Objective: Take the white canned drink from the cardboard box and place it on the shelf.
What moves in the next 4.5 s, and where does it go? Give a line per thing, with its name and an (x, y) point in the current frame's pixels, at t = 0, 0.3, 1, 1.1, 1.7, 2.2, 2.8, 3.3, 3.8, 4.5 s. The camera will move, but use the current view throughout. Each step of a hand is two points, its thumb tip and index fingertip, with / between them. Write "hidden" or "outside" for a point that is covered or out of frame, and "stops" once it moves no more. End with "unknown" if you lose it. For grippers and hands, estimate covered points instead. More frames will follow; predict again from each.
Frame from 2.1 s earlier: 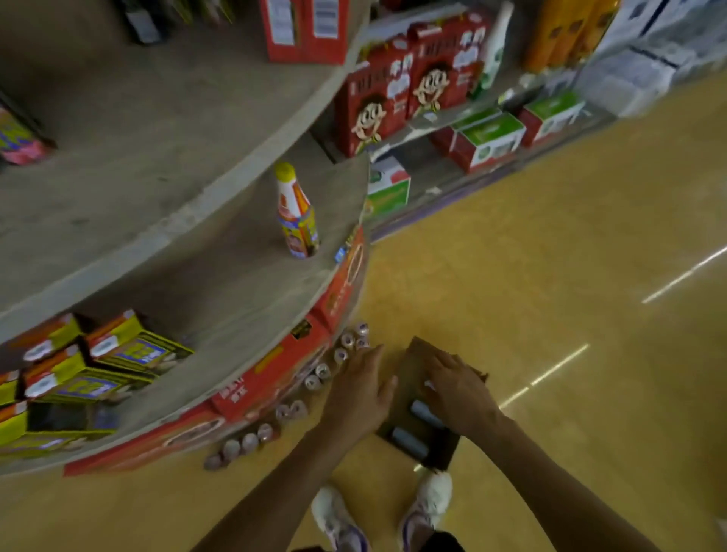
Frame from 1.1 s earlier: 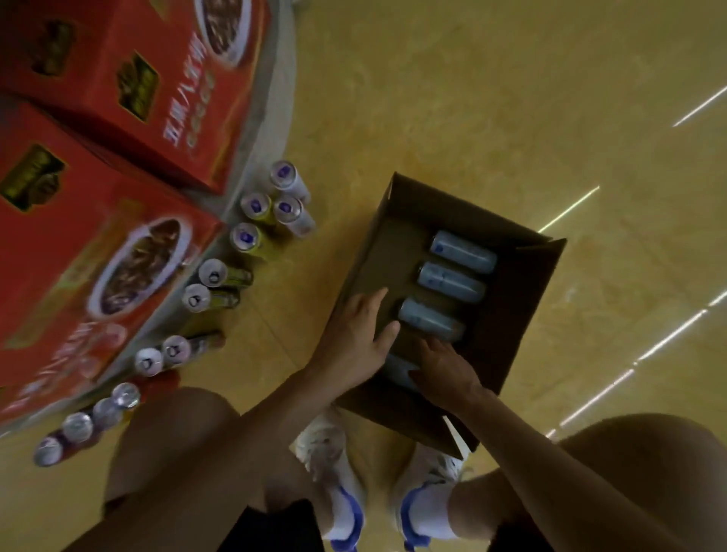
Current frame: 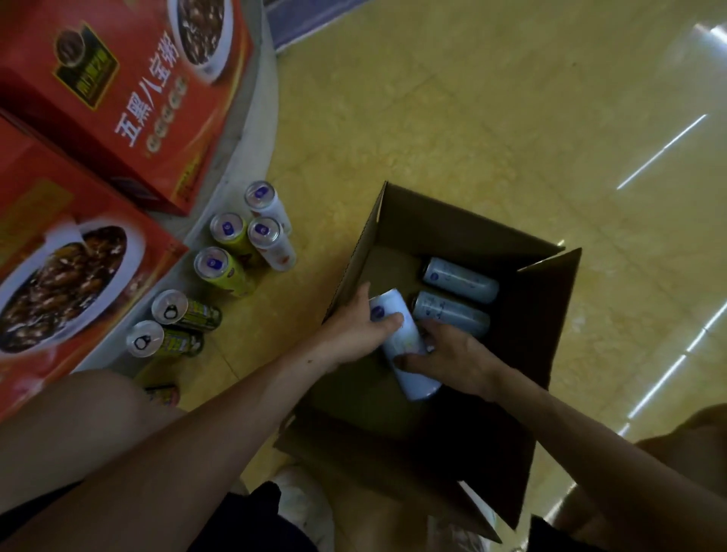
light blue RIO can: (404, 344) (412, 295) (407, 286) (406, 303) hidden hidden hidden hidden hidden hidden
left hand: (405, 315)/(372, 274) (422, 272)/(408, 253) (423, 251)/(411, 235) (429, 263)/(409, 240) unknown
right hand: (396, 358)/(410, 334) (402, 304)/(416, 284) (400, 303)/(396, 290) (400, 326)/(395, 312) unknown

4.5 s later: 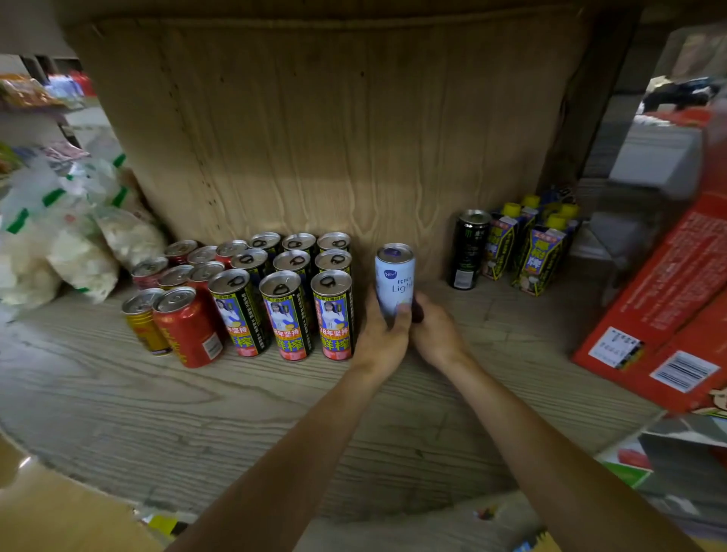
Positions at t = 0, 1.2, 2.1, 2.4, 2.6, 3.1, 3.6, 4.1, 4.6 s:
light blue RIO can: (395, 285) (381, 264) stops
left hand: (406, 303)/(377, 282) (394, 273)/(357, 269) (421, 309)/(378, 290) (446, 401)/(425, 356) outside/(490, 487) outside outside outside outside
right hand: (392, 315)/(396, 303) (379, 287)/(384, 282) (398, 328)/(399, 315) (443, 415)/(444, 377) (495, 540)/(496, 501) outside outside outside outside

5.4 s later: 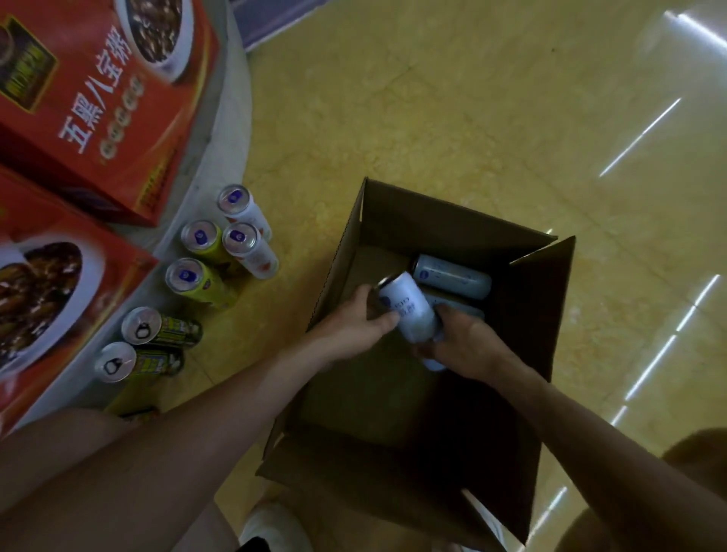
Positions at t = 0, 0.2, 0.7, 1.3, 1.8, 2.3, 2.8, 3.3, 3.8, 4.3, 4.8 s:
light blue RIO can: (413, 316) (420, 292) (401, 273) (409, 343) hidden hidden hidden hidden hidden hidden hidden
left hand: (401, 313)/(380, 284) (440, 275)/(413, 263) (428, 251)/(394, 229) (457, 341)/(394, 300) unknown
right hand: (415, 346)/(428, 313) (412, 321)/(421, 293) (383, 309)/(390, 290) (400, 417)/(404, 380) unknown

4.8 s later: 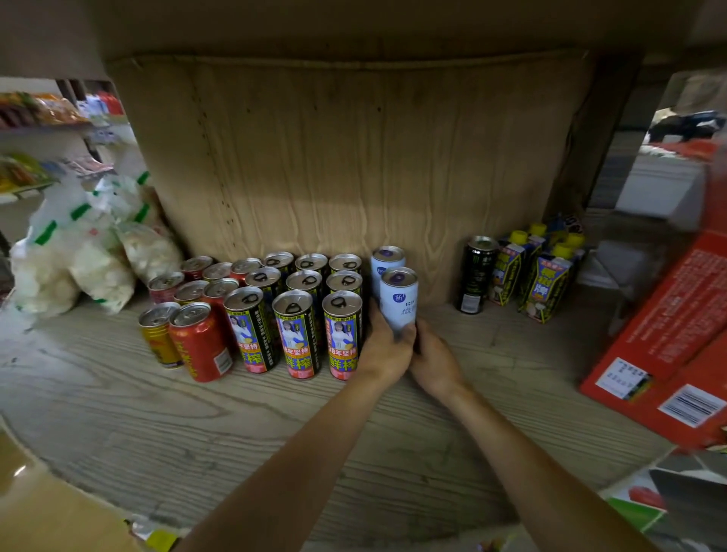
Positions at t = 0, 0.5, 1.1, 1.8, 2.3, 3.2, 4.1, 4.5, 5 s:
left hand: (411, 325)/(374, 293) (406, 321)/(370, 293) (415, 349)/(376, 314) outside outside outside outside outside outside
right hand: (398, 344)/(401, 324) (395, 341)/(398, 317) (403, 362)/(404, 331) outside outside outside outside outside outside

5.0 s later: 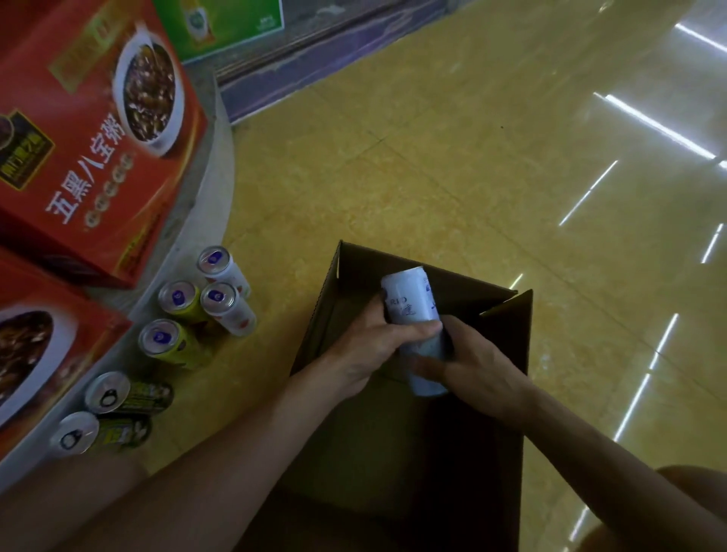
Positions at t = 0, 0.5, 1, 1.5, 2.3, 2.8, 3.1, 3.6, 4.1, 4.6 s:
light blue RIO can: (416, 330) (393, 316) (404, 324) (429, 352) hidden hidden hidden hidden hidden hidden
left hand: (438, 329)/(415, 296) (427, 306)/(392, 280) (432, 329)/(407, 297) (457, 366)/(417, 314) unknown
right hand: (407, 358)/(417, 317) (373, 369)/(380, 331) (389, 362)/(393, 334) (416, 410)/(418, 365) unknown

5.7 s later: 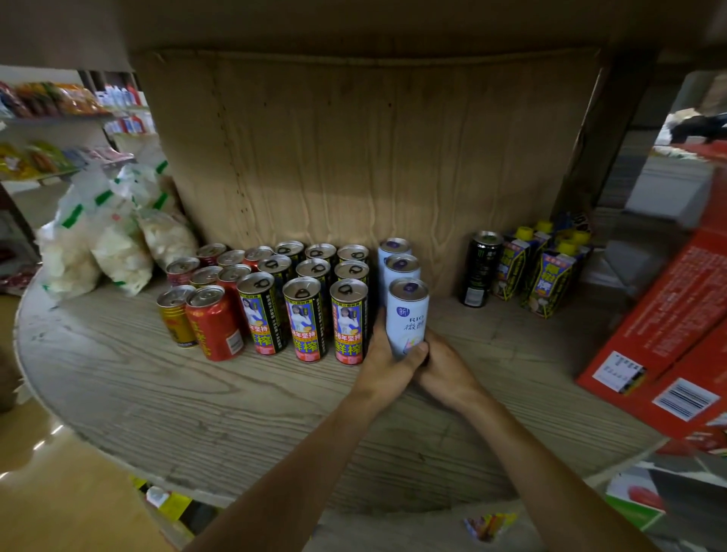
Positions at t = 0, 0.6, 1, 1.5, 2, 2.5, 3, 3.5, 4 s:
left hand: (425, 348)/(399, 311) (425, 346)/(392, 304) (418, 348)/(393, 313) (419, 343)/(388, 315) (419, 342)/(379, 312) (415, 392)/(382, 346) outside/(496, 545) outside outside
right hand: (400, 359)/(392, 327) (398, 363)/(389, 328) (398, 357)/(387, 325) (401, 356)/(394, 331) (400, 360)/(394, 330) (405, 401)/(428, 362) outside outside outside

